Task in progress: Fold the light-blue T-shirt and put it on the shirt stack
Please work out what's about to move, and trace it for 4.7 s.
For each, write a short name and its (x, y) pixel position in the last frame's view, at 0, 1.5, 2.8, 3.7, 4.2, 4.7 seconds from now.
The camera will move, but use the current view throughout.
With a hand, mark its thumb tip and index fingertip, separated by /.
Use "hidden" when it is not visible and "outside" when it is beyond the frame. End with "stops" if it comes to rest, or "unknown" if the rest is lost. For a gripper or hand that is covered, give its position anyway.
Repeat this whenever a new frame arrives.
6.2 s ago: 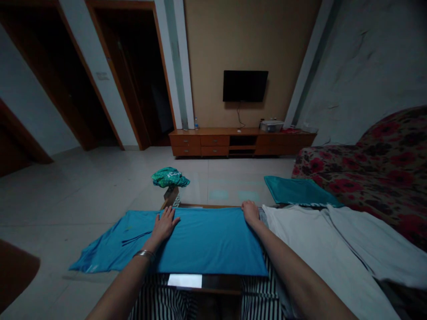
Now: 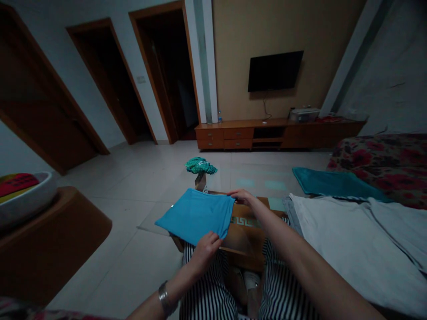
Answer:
light-blue T-shirt: (198, 217) (259, 185) (208, 214) (220, 215) (229, 224) (225, 224)
left hand: (218, 243)/(221, 244) (237, 143)/(234, 137) unknown
right hand: (228, 187)/(227, 188) (304, 136)/(302, 135) (189, 188)/(189, 185) (254, 227)/(256, 215) (249, 200)/(252, 198) (229, 211)/(228, 212)

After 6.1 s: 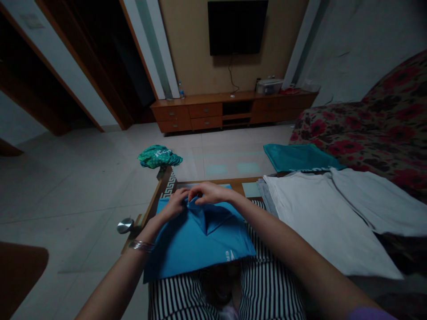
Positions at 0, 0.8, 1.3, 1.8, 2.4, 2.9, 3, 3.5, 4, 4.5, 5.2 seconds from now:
left hand: (187, 204)/(193, 195) (195, 195)/(195, 197) (204, 177)/(203, 168) (182, 197)/(186, 193) (179, 202)/(179, 199) (169, 206)/(173, 192) (166, 207)/(175, 193) (167, 204)/(170, 201) (172, 201)/(169, 197) (178, 199)/(185, 192) (179, 191)/(175, 192)
right hand: (198, 203)/(189, 202) (212, 207)/(208, 203) (214, 207)/(212, 209) (213, 208)/(211, 203) (198, 210)/(193, 213) (190, 228)/(186, 224) (194, 223)/(190, 219) (206, 202)/(206, 203) (219, 192)/(219, 191) (218, 195)/(217, 189) (222, 192)/(223, 185)

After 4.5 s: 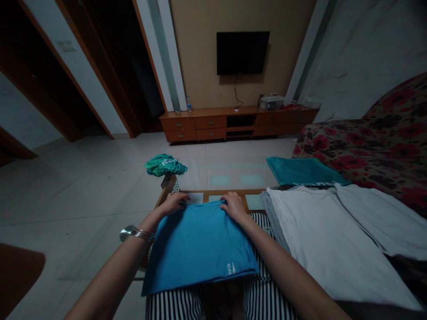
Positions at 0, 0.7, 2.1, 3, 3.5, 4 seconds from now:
light-blue T-shirt: (199, 246) (200, 245) (287, 140) (327, 152) (301, 166) (298, 169)
left hand: (182, 208)/(189, 201) (184, 200)/(180, 200) (260, 117)/(252, 118) (309, 131)/(304, 131) (277, 152)/(277, 149) (270, 152)/(270, 148)
right hand: (222, 206)/(221, 200) (225, 203)/(227, 195) (339, 116)/(332, 114) (352, 132)/(348, 130) unknown

